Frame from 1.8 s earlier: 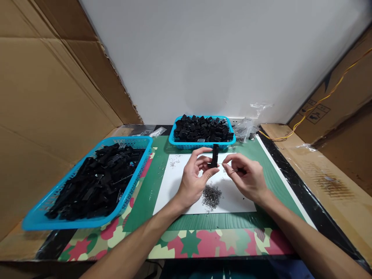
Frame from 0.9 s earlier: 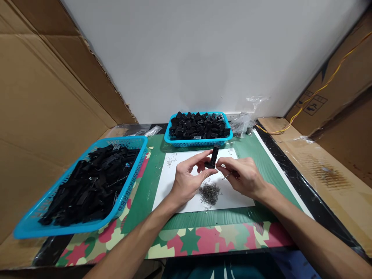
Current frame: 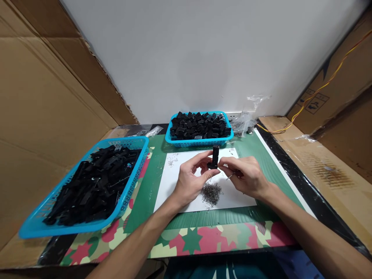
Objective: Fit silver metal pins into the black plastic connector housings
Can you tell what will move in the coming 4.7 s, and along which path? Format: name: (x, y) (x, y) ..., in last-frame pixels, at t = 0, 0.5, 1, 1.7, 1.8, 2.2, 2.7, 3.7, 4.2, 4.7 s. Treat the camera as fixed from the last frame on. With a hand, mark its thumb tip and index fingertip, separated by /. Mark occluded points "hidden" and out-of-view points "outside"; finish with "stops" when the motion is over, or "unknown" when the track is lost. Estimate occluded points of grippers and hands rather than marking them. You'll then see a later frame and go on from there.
black plastic connector housing: (215, 157) (214, 157) (218, 156) (231, 182) (232, 181) (233, 181) (231, 182) hidden hidden outside
thin silver metal rod: (229, 177) (229, 177) (232, 173) (239, 183) (240, 178) (240, 161) (235, 165) hidden hidden hidden
left hand: (221, 171)/(214, 152) (221, 170)/(213, 151) (218, 168)/(220, 155) (230, 186)/(231, 182) (230, 186)/(231, 181) (228, 185)/(227, 184) (228, 186)/(225, 187) (226, 175)/(226, 178) (232, 183)/(231, 185) (233, 185)/(232, 187)
right hand: (224, 166)/(220, 169) (224, 167)/(220, 171) (225, 166)/(218, 168) (238, 183)/(237, 184) (241, 179)/(237, 179) (232, 170)/(232, 171) (227, 172)/(231, 177) outside (259, 246)/(256, 237) (281, 266)/(279, 270)

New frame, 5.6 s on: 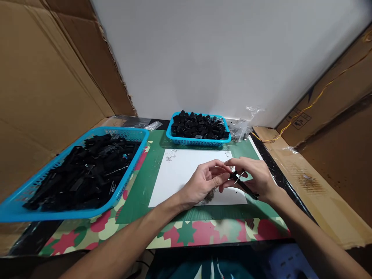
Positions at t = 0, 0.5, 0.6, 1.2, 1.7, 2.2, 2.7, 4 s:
black plastic connector housing: (244, 187) (233, 181) (228, 171) (229, 164) (225, 174) (222, 171) (220, 172) (217, 168)
thin silver metal rod: (238, 178) (229, 173) (238, 165) (242, 168) (235, 155) hidden hidden hidden
left hand: (231, 175)/(230, 172) (230, 170)/(232, 168) (224, 165)/(225, 160) (222, 166)/(221, 162) (219, 176)/(220, 172) (219, 175)/(221, 172) (220, 175)/(221, 171) (223, 170)/(223, 171)
right hand: (224, 181)/(224, 167) (223, 173)/(219, 161) (231, 165)/(226, 158) (229, 168)/(230, 165) (230, 157)/(226, 158) (225, 169)/(222, 172) (225, 172)/(220, 175) (228, 168)/(222, 169)

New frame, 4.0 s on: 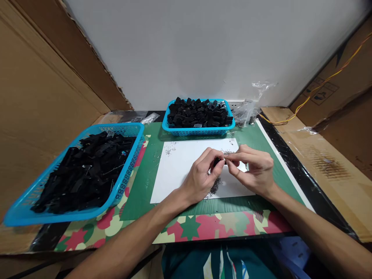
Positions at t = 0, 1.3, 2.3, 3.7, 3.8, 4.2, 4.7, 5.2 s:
black plastic connector housing: (217, 161) (221, 154) (224, 155) (230, 171) stops
thin silver metal rod: hidden (250, 188) (248, 185) (236, 149) (235, 149) stops
left hand: (224, 162)/(224, 164) (215, 163)/(218, 165) (214, 167)/(219, 168) (228, 175)/(229, 173) stops
right hand: (229, 161)/(222, 162) (226, 170)/(222, 172) (227, 170)/(219, 170) (227, 147)/(228, 158) (225, 149)/(227, 160) (224, 154)/(227, 164) (225, 162)/(231, 160) (223, 162)/(230, 162)

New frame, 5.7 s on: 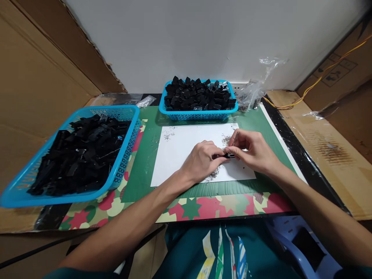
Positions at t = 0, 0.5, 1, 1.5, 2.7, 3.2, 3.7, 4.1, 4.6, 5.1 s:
black plastic connector housing: (228, 156) (233, 149) (213, 130) (200, 83) hidden hidden hidden hidden hidden hidden
black plastic connector housing: hidden hidden hidden hidden (70, 150) (189, 121) (230, 140) (225, 140) (225, 141) (232, 155)
thin silver metal rod: (235, 138) (255, 121) hidden hidden hidden hidden (240, 140) (233, 144) (244, 143) (252, 148)
left hand: (228, 159)/(226, 160) (228, 155)/(225, 151) (205, 133)/(203, 128) (205, 82)/(207, 80) (92, 153)/(87, 152) (196, 128)/(195, 118) (232, 148)/(231, 151) (230, 144)/(228, 151) (229, 148)/(235, 149) (237, 164)/(236, 162)
right hand: (223, 149)/(231, 151) (255, 117)/(256, 121) (244, 128)/(237, 127) (237, 129)/(228, 129) (242, 140)/(242, 143) (241, 147)/(243, 149) (232, 146)/(232, 147) (233, 145)/(231, 143) (240, 144)/(239, 146) (239, 156)/(242, 157)

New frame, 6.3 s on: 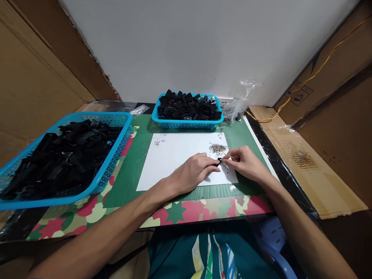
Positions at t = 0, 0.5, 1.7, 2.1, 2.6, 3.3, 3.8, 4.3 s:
black plastic connector housing: (217, 162) (215, 163) (201, 139) (200, 139) (202, 141) (198, 139) (195, 138) (199, 141)
thin silver metal rod: (228, 159) (239, 142) hidden hidden hidden hidden hidden hidden
left hand: (218, 167)/(222, 170) (215, 167)/(219, 168) (202, 141)/(203, 137) (202, 141)/(202, 144) (204, 146)/(208, 151) (202, 145)/(205, 151) (199, 144)/(202, 151) (202, 148)/(206, 153)
right hand: (223, 161)/(225, 166) (230, 146)/(229, 149) (221, 147)/(219, 154) (208, 172)/(206, 174) (208, 172)/(211, 178) (204, 169)/(206, 174) (211, 181)/(212, 183) (214, 183)/(214, 189)

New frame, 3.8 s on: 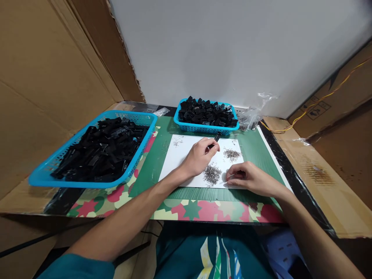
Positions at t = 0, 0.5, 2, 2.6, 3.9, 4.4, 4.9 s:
black plastic connector housing: (214, 140) (218, 143) hidden (227, 144) (230, 144) stops
thin silver metal rod: hidden hidden hidden (241, 158) (239, 166) hidden hidden
left hand: (218, 146)/(220, 152) (221, 150)/(223, 155) (234, 155)/(227, 164) (229, 154)/(230, 158) (226, 154)/(231, 141) (224, 156)/(231, 143) (223, 156)/(227, 139)
right hand: (227, 181)/(227, 184) (228, 184)/(228, 190) (233, 155)/(229, 155) (231, 152)/(231, 155) (234, 154)/(228, 156) stops

